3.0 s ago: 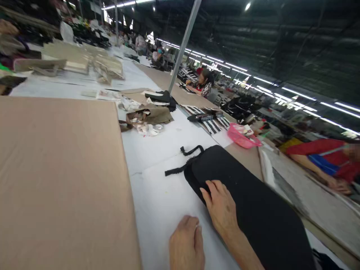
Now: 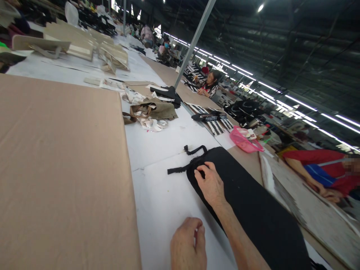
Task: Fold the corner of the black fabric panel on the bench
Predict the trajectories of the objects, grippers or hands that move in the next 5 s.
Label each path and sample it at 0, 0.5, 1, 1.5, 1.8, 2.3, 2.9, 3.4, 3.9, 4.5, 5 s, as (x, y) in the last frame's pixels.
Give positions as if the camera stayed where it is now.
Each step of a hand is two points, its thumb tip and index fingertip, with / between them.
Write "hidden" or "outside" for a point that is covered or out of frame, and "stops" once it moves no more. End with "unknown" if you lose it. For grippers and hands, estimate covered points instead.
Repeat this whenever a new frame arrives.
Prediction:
bunch of black fabric panels with rounded corners: (251, 205) (251, 205) (251, 205) (251, 205) (251, 205) (252, 206) (252, 208) (268, 211) (266, 211) (264, 214) (270, 212)
left hand: (198, 227)/(205, 234) (198, 227)/(205, 233) (198, 225)/(205, 233) (199, 226)/(206, 233) (198, 225)/(206, 232) (199, 226)/(206, 233) (205, 222)/(204, 222) (246, 202)/(224, 179) (226, 180)/(220, 180) (232, 181)/(224, 182) (251, 168)/(249, 169)
right hand: (199, 172)/(198, 172) (197, 170)/(198, 172) (197, 171)/(198, 172) (198, 171)/(198, 172) (199, 171)/(198, 172) (206, 171)/(203, 170) (240, 177)/(241, 179) (238, 169)/(237, 173) (259, 178)/(249, 171) outside/(272, 250) outside

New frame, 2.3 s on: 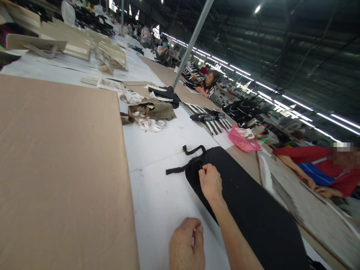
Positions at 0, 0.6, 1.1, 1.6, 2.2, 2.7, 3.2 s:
bunch of black fabric panels with rounded corners: (250, 205) (259, 210) (305, 227) (305, 229) (306, 234) (327, 241) outside
left hand: (197, 226)/(204, 233) (203, 222)/(202, 222) (244, 201)/(222, 178) (224, 180)/(218, 180) (230, 181)/(222, 182) (249, 167)/(247, 168) (270, 133)/(266, 132)
right hand: (204, 171)/(202, 170) (238, 176)/(239, 178) (236, 168)/(235, 172) (256, 177)/(247, 170) outside/(270, 249) outside outside

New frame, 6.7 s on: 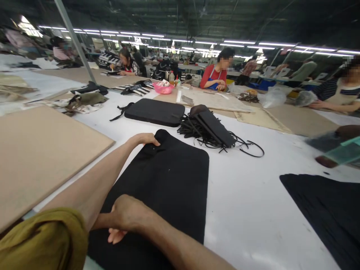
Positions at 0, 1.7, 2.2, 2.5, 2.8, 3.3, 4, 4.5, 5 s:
bunch of black fabric panels with rounded corners: (163, 197) (166, 188) (164, 167) (167, 172) (168, 195) (168, 207) (167, 206) (166, 211) (166, 211)
left hand: (161, 147)/(159, 147) (125, 178)/(127, 177) unknown

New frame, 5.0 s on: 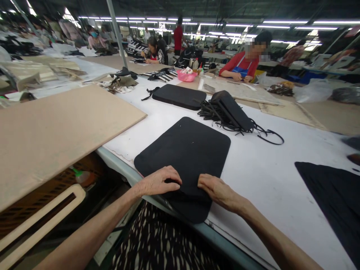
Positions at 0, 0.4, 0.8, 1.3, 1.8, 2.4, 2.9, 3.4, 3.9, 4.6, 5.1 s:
left hand: (180, 189)/(184, 187) (179, 190)/(183, 186) (173, 187)/(185, 184) (184, 185)/(179, 191) (183, 192)/(178, 189) (185, 188)/(179, 190) (183, 191)/(179, 190) (184, 189)/(181, 189) (181, 180)/(181, 185) (175, 186)/(183, 184) (177, 179)/(181, 179)
right hand: (199, 183)/(203, 192) (197, 183)/(202, 191) (197, 183)/(202, 191) (208, 183)/(202, 181) (204, 185)/(207, 192) (205, 182)/(201, 185) (190, 190)/(191, 185) (194, 184)/(190, 186) (208, 195)/(205, 179) (200, 167)/(202, 171) (205, 202)/(201, 195)

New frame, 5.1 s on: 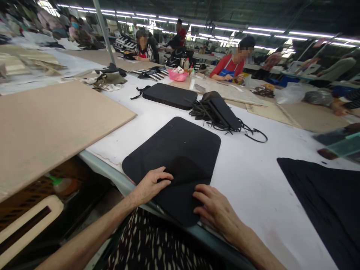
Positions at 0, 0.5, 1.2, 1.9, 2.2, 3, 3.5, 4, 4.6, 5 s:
left hand: (169, 181)/(173, 182) (162, 182)/(171, 186) (165, 176)/(168, 160) (164, 181)/(172, 186) (171, 186)/(172, 189) (171, 189)/(169, 192) (171, 187)/(167, 191) (169, 176)/(170, 177) (166, 179)/(171, 166) (168, 184)/(172, 189)
right hand: (197, 203)/(193, 197) (192, 196)/(194, 202) (198, 197)/(198, 197) (195, 193)/(197, 201) (196, 188)/(197, 196) (197, 189)/(195, 184) (195, 200)/(195, 200) (200, 201)/(194, 204) (191, 171)/(193, 174) (193, 170)/(191, 166)

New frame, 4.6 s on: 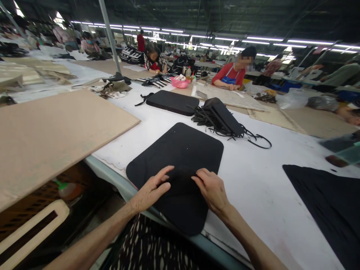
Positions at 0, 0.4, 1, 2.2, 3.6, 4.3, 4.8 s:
left hand: (170, 185)/(175, 172) (171, 190)/(175, 195) (168, 189)/(176, 193) (168, 189)/(176, 193) (175, 192)/(173, 197) (175, 188)/(169, 197) (173, 181)/(167, 191)
right hand: (194, 177)/(196, 181) (197, 177)/(194, 172) (203, 223)/(197, 226) (197, 207)/(201, 210) (200, 197)/(195, 195) (195, 195)/(197, 193) (210, 206)/(201, 202)

